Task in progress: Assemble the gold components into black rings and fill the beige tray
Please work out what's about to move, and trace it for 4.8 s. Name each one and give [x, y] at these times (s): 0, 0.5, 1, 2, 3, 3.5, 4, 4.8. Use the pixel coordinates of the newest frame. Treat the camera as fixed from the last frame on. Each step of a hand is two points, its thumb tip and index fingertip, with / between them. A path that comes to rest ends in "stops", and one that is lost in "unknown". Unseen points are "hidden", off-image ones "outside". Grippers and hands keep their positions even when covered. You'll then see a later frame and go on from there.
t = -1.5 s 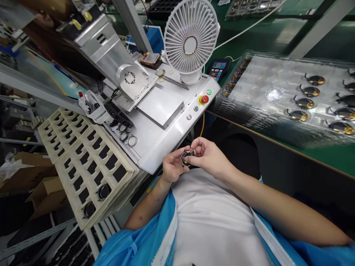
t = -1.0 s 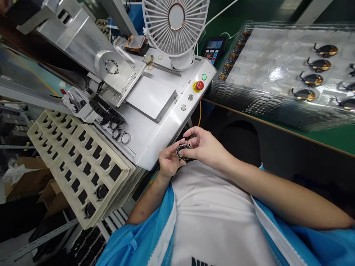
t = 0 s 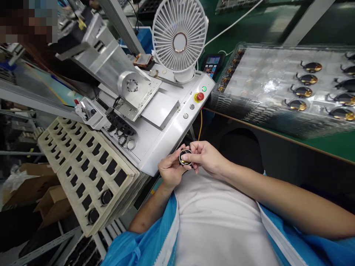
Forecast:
black ring case: [185, 157] [172, 152] [179, 151] [185, 150] hidden hidden hidden hidden
round black and gold component: [185, 158] [173, 153] [179, 151] [185, 150] hidden hidden hidden hidden
black ring case: hidden [82, 29] [82, 29] [82, 29] [82, 29] [82, 29] [82, 29] outside
black ring case: [106, 197] [106, 197] [106, 197] [106, 197] [106, 197] [91, 214] [41, 191] [46, 9]
left hand: [191, 168]/[178, 151] [179, 161]/[166, 143] [190, 159]/[168, 137] [194, 158]/[175, 137] [166, 185]/[154, 184] [111, 210]/[105, 215] [83, 192]/[80, 202] [76, 1]/[74, 40]
right hand: [179, 159]/[194, 157] [168, 96]/[181, 100] [179, 150]/[193, 150] [183, 149]/[191, 148] unknown

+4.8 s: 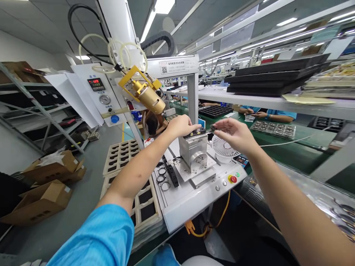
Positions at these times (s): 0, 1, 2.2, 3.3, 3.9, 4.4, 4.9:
black ring case: [212, 129] hidden [222, 230] [217, 224] [214, 232] [226, 236] [223, 236]
round black and gold component: hidden hidden [344, 201] [227, 204] [212, 205] [228, 207] [232, 212]
black ring case: [195, 129] [214, 123] [214, 123] [214, 123] hidden hidden hidden
left hand: [201, 125]/[189, 131] [192, 220]/[199, 198] [227, 237]/[222, 224] [218, 229]/[221, 212] [221, 250]/[208, 207] [234, 262]/[227, 222] [227, 252]/[222, 217]
right hand: [213, 133]/[215, 126] [234, 191]/[235, 175] [326, 191]/[337, 195] [230, 207]/[230, 211] [216, 187]/[223, 194] [226, 209]/[225, 211] [228, 212]/[231, 219]

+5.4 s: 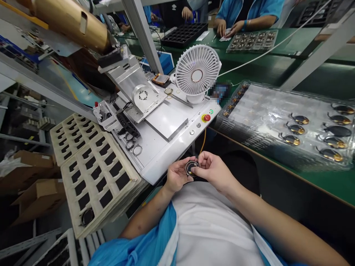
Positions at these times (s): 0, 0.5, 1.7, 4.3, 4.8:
black ring case: [191, 168] [192, 169] [177, 155] hidden hidden
round black and gold component: [194, 166] [193, 169] [177, 156] hidden hidden
left hand: [193, 180]/[188, 159] [193, 181]/[188, 160] [181, 162]/[176, 149] [154, 204]/[140, 203] [91, 231]/[84, 234]
right hand: [190, 171]/[201, 165] [192, 169]/[198, 162] [180, 121]/[188, 127] unknown

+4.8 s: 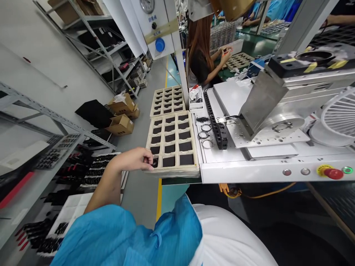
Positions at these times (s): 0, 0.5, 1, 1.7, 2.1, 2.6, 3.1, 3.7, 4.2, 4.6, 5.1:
black ring case: [314, 57] [314, 57] [343, 20] outside [315, 183] [320, 207] [319, 224] [316, 225] [271, 214] [272, 206] [266, 207]
black ring case: [154, 161] [200, 142] [256, 85] [287, 66] [269, 45] [269, 45] [269, 45] [269, 45] [269, 45] hidden hidden
beige slotted tray: [171, 140] [171, 140] [171, 140] [171, 140] [171, 140] [169, 139] [156, 98] [167, 99] stops
left hand: [155, 172]/[149, 168] [197, 151]/[193, 148] [280, 77]/[252, 85] [316, 98]/[318, 61] [206, 162]/[206, 143] [187, 173]/[189, 151] [174, 118]/[172, 104] [184, 111]/[181, 109] [267, 233]/[270, 197] [275, 211]/[272, 196] [269, 216]/[267, 201]

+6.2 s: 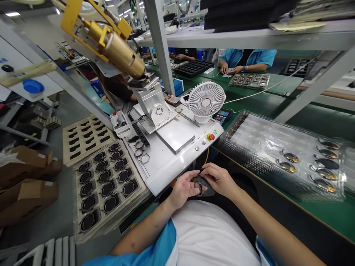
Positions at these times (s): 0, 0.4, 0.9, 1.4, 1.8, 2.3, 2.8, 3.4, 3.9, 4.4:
black ring case: [197, 188] [191, 186] [197, 188] [205, 193] [204, 194] [195, 182] [196, 184] [194, 183] [194, 180] [188, 178]
round black and gold component: [199, 177] [187, 175] [196, 166] [212, 167] [213, 169] [205, 178] [205, 180] [204, 180] [202, 177] [193, 178]
left hand: [198, 191]/[198, 172] [191, 189]/[193, 171] [203, 203]/[193, 169] [209, 207]/[207, 178] [206, 206]/[205, 177] [198, 194]/[193, 174] [197, 196]/[191, 175] [197, 195]/[189, 175] [196, 189]/[189, 173] [193, 186]/[183, 165]
right hand: [204, 174]/[201, 178] [192, 136]/[197, 138] [195, 166]/[194, 166] [206, 168]/[205, 168] [206, 170]/[207, 173] [195, 184]/[205, 180] [196, 184]/[204, 178] [190, 183]/[198, 182] [190, 180]/[199, 181] [191, 131]/[199, 137]

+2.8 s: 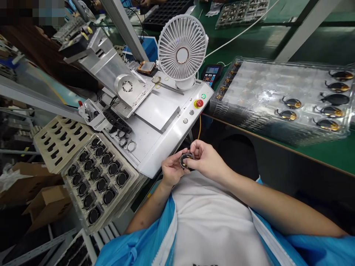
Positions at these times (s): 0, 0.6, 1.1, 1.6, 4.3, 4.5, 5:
black ring case: [186, 160] [185, 160] [184, 157] [177, 156] hidden hidden hidden
round black and gold component: [187, 160] [185, 160] [184, 157] [177, 156] hidden hidden hidden
black ring case: hidden hidden hidden [97, 45] [97, 45] [97, 45] [84, 41]
black ring case: [95, 142] [95, 142] [95, 142] [95, 142] [89, 148] [93, 138] [71, 141]
left hand: [190, 172]/[180, 153] [190, 170]/[179, 153] [188, 165]/[178, 150] [184, 163]/[170, 144] [86, 150]/[89, 152] [84, 149]/[87, 150] [63, 149]/[63, 157]
right hand: [185, 162]/[193, 153] [179, 162]/[190, 157] [177, 159]/[189, 157] [170, 102]/[182, 108] unknown

